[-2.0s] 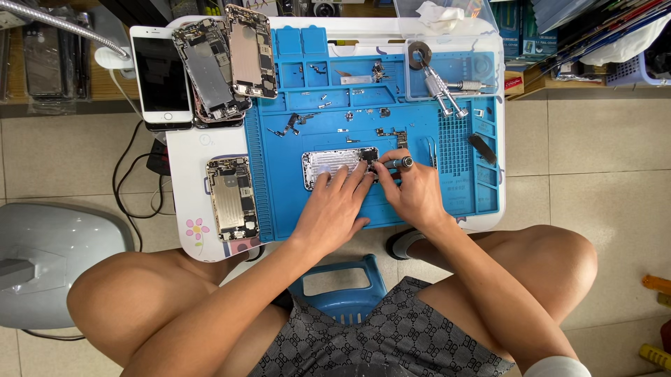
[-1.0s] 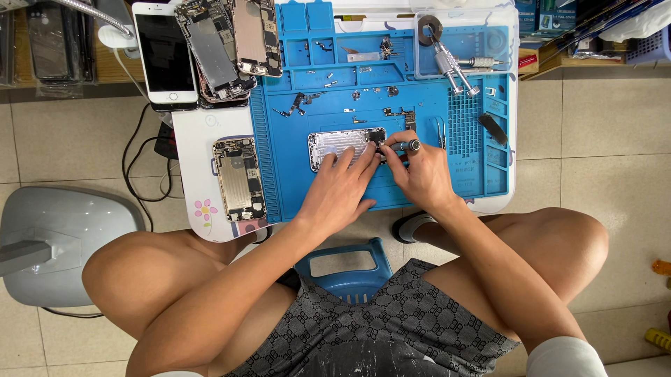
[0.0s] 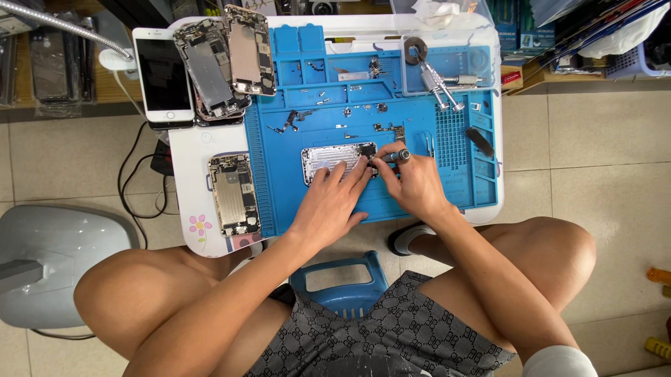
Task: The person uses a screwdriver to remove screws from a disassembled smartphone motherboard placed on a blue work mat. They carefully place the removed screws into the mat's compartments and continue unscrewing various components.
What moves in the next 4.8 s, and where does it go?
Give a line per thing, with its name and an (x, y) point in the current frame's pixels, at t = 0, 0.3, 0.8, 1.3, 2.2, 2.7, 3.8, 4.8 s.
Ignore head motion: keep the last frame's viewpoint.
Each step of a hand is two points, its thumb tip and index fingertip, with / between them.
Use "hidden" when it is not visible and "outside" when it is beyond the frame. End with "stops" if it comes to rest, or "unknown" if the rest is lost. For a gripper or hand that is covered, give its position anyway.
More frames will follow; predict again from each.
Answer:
right hand: (378, 159)/(380, 156) (377, 158)/(380, 155) (377, 159)/(378, 157) (382, 157)/(390, 141) (382, 158)/(376, 149) (373, 150)/(374, 146) (372, 149)/(374, 149) (373, 149)/(376, 152)

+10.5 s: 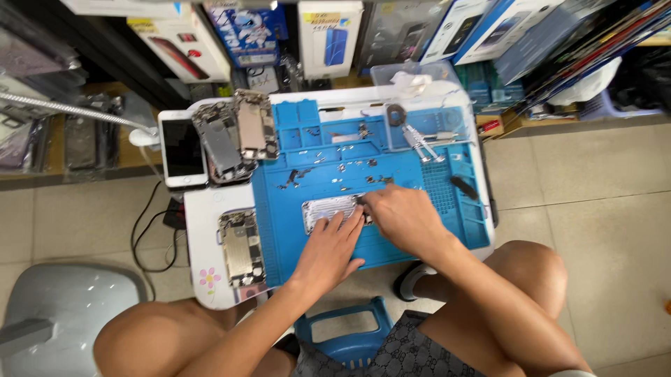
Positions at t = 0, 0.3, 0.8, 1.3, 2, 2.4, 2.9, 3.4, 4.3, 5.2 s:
blue metal precision screwdriver: hidden hidden hidden hidden (364, 204) (386, 208) (414, 212) (446, 231) (444, 229) (441, 219)
right hand: (372, 205)/(376, 207) (369, 207)/(371, 208) (370, 209)/(374, 209) (365, 202)/(370, 205) (363, 204)/(368, 204) (362, 202)/(367, 202) (399, 209)/(397, 197) (430, 231)/(438, 221) (435, 220)/(412, 219) (420, 216)/(417, 217)

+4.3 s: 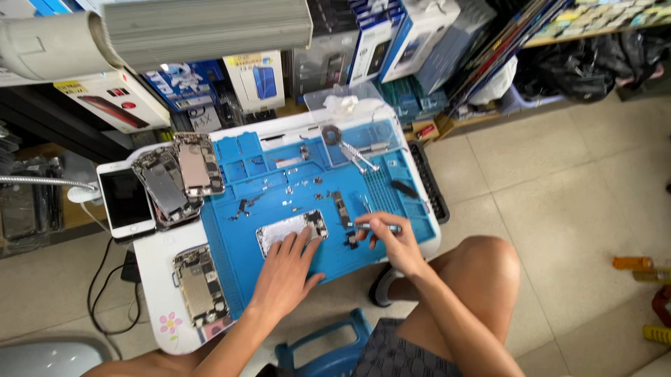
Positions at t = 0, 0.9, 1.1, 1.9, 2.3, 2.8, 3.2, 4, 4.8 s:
blue metal precision screwdriver: (382, 227) (380, 219) (384, 218) (368, 222) (357, 228) (360, 228) (359, 227) (369, 221) (346, 221)
left hand: (323, 275)/(319, 237) (324, 273)/(320, 238) (324, 274)/(320, 239) (278, 254)/(274, 259) (282, 257)/(276, 269) (277, 259)/(276, 274) (274, 264)/(277, 276) (302, 241)/(306, 241) (296, 231)/(307, 231)
right hand: (370, 220)/(354, 224) (361, 220)/(360, 221) (364, 218)/(362, 219) (353, 220)/(351, 226) (340, 230)/(342, 231) (344, 230)/(345, 231) (343, 229)/(343, 232) (349, 224)/(347, 225) (323, 222)/(324, 221)

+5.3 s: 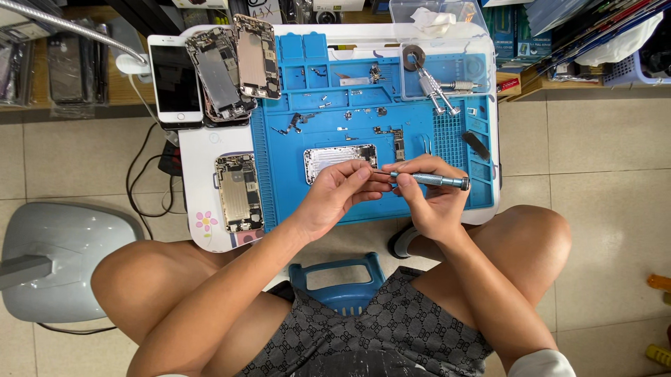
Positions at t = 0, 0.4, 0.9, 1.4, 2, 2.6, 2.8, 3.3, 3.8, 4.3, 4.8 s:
blue metal precision screwdriver: (428, 179) (427, 179) (431, 175) (417, 176) (401, 174) (393, 177) (393, 177) (394, 177) (389, 176) stops
left hand: (368, 171)/(377, 174) (370, 173)/(379, 177) (363, 168)/(375, 166) (352, 182)/(358, 178) (355, 173)/(358, 175) (351, 168)/(350, 172) (353, 168)/(352, 167) (349, 162)/(345, 157) (354, 167)/(352, 166) (354, 173)/(359, 172) (354, 171)/(356, 172)
right hand: (399, 172)/(400, 171) (398, 173)/(400, 172) (403, 171)/(403, 171) (395, 171)/(397, 175) (380, 168)/(383, 174) (374, 171)/(375, 177) (373, 172)/(376, 177) (374, 172)/(376, 177) (372, 171)/(375, 175) (373, 172)/(372, 174) (370, 173)/(379, 154)

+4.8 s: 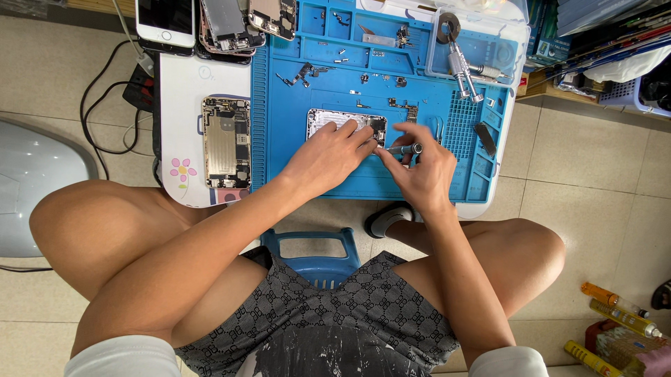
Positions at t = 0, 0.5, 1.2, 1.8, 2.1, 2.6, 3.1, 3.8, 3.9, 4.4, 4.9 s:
left hand: (363, 142)/(364, 143) (361, 146)/(366, 146) (358, 148)/(370, 144) (355, 148)/(371, 144) (354, 149)/(371, 144) (360, 151)/(370, 151) (359, 154)/(367, 153) (360, 154)/(368, 150) (361, 154)/(370, 150) (357, 155)/(373, 150) (354, 157)/(371, 151)
right hand: (380, 147)/(396, 127) (397, 142)/(394, 141) (393, 145)/(392, 142) (393, 154)/(391, 144) (390, 152)/(385, 143) (389, 143)/(390, 142) (384, 131)/(389, 133) (384, 148)/(384, 144) (386, 150)/(382, 143) (389, 151)/(387, 147) (383, 148)/(386, 141)

